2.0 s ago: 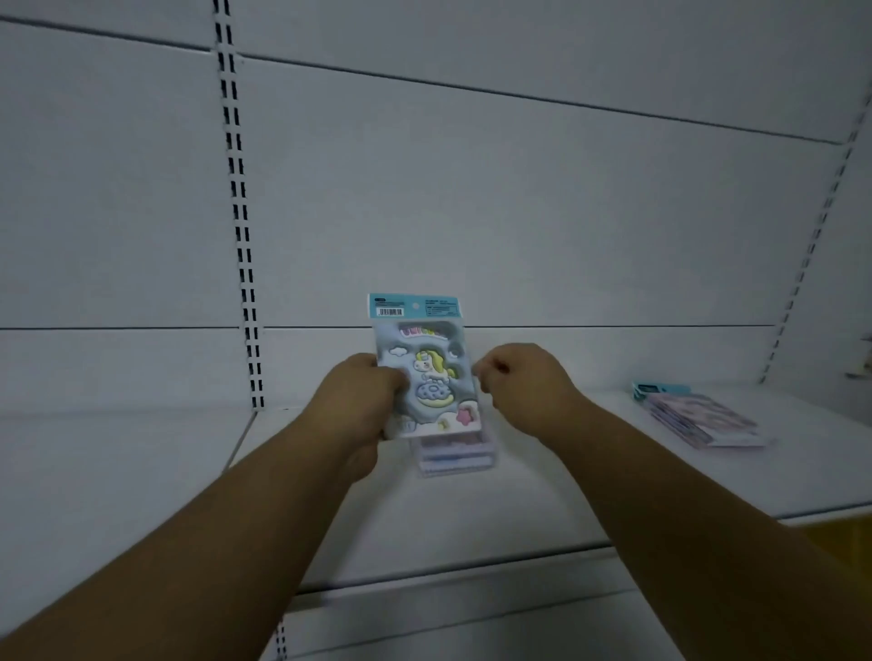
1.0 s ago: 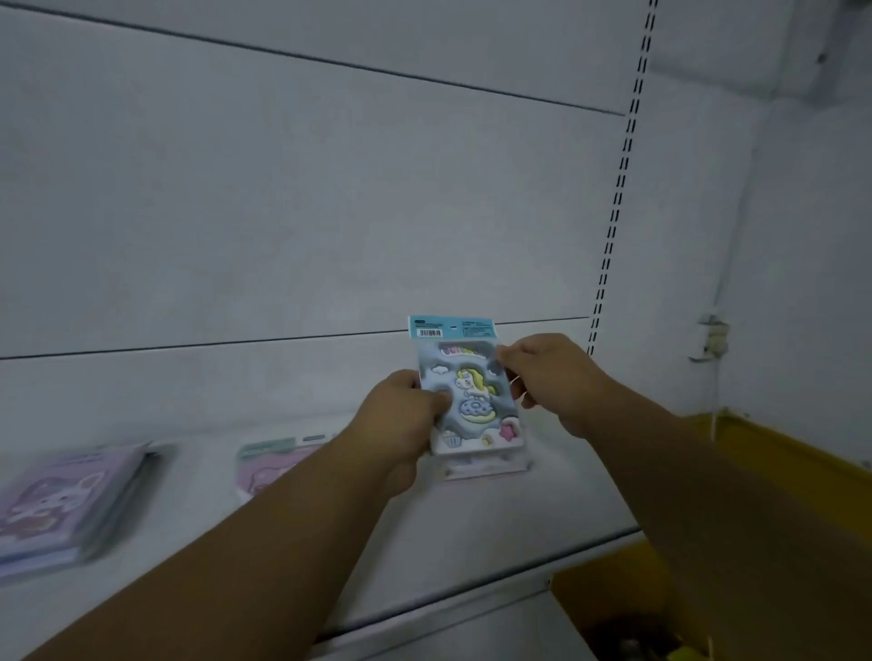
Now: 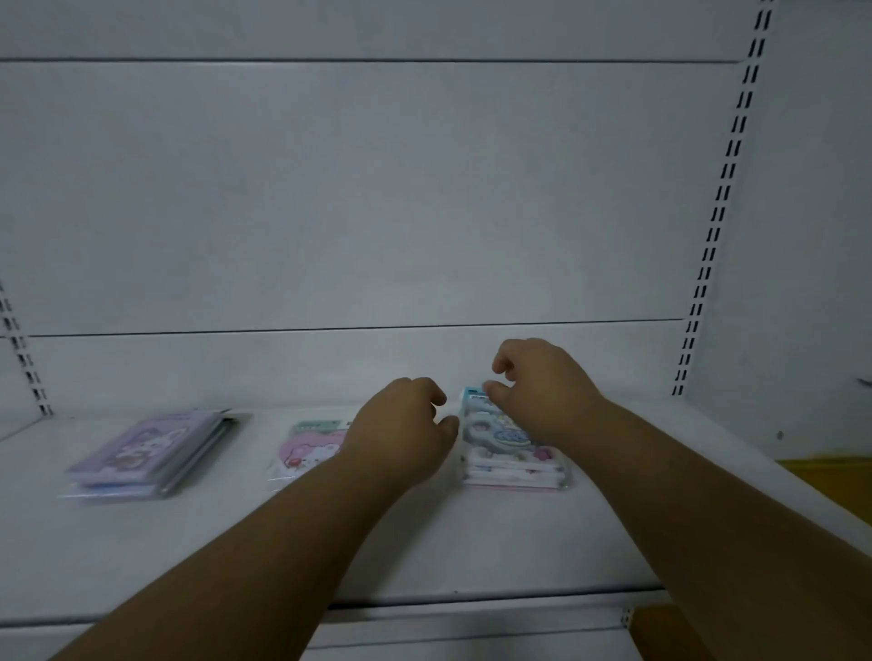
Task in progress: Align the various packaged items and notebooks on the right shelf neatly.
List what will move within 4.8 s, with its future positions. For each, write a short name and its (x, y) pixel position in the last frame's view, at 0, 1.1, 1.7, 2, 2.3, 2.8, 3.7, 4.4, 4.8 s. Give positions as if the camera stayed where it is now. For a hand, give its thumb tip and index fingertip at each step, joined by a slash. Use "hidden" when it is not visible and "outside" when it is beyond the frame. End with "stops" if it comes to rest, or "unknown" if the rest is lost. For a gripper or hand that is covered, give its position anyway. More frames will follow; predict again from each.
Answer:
stack of pastel packages with teal headers: (512, 473) (508, 464) (506, 464) (515, 467) (523, 469) (517, 469) (520, 457) stops
left hand: (456, 409)/(440, 388) (484, 473)/(463, 432) (490, 461)/(468, 455) (472, 432)/(464, 438) (494, 442)/(456, 465) (484, 455)/(461, 468) (432, 460)/(411, 435) (282, 469)/(282, 450) (283, 470)/(283, 463)
right hand: (482, 380)/(494, 366) (512, 481)/(522, 435) (509, 478)/(530, 439) (532, 434)/(542, 448) (534, 428)/(581, 475) (541, 467)/(587, 486) (514, 431)/(521, 419) (329, 484)/(357, 450) (336, 480)/(355, 472)

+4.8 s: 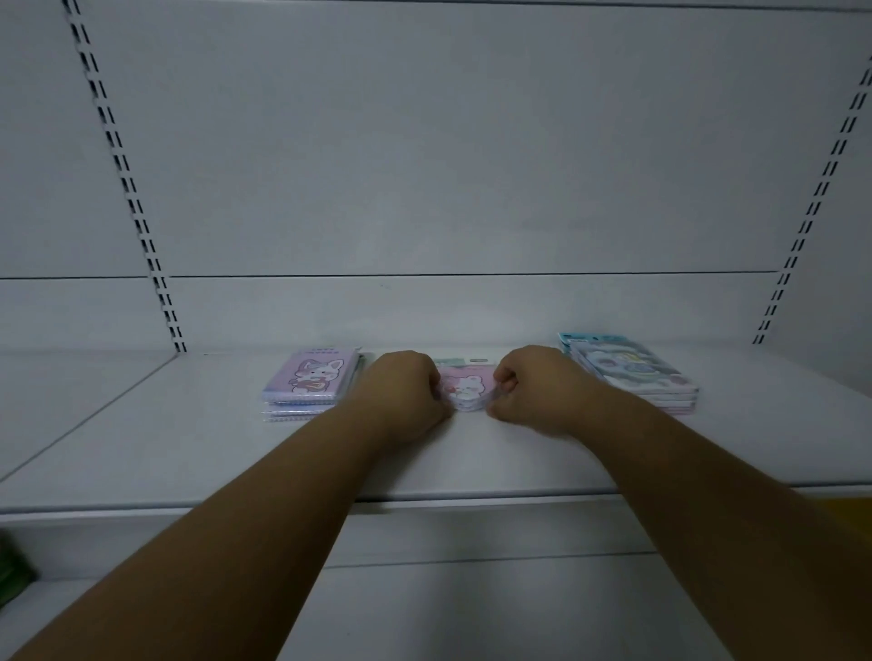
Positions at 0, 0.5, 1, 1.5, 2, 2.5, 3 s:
left hand: (444, 395)/(436, 390) (447, 382)/(430, 346) (276, 362)/(271, 342) (294, 398)/(281, 359) (291, 401)/(283, 362) (289, 402)/(284, 362) (283, 407)/(269, 383)
right hand: (492, 404)/(505, 398) (483, 383)/(484, 353) (345, 354)/(361, 374) (321, 405)/(343, 378) (318, 405)/(336, 388) (323, 407)/(334, 382) (329, 406)/(343, 399)

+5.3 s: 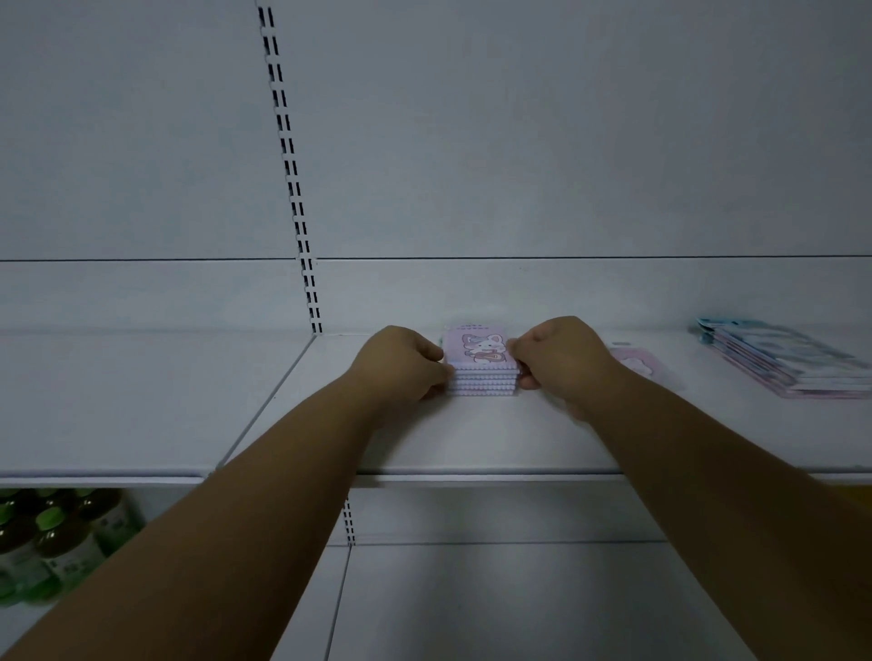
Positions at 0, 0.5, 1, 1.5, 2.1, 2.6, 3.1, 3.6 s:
right hand: (512, 346)/(512, 357) (514, 344)/(513, 352) (508, 388)/(518, 392) (506, 386)/(522, 396) (511, 341)/(512, 353) (502, 342)/(504, 344) (526, 359)/(520, 375) (485, 356)/(504, 351)

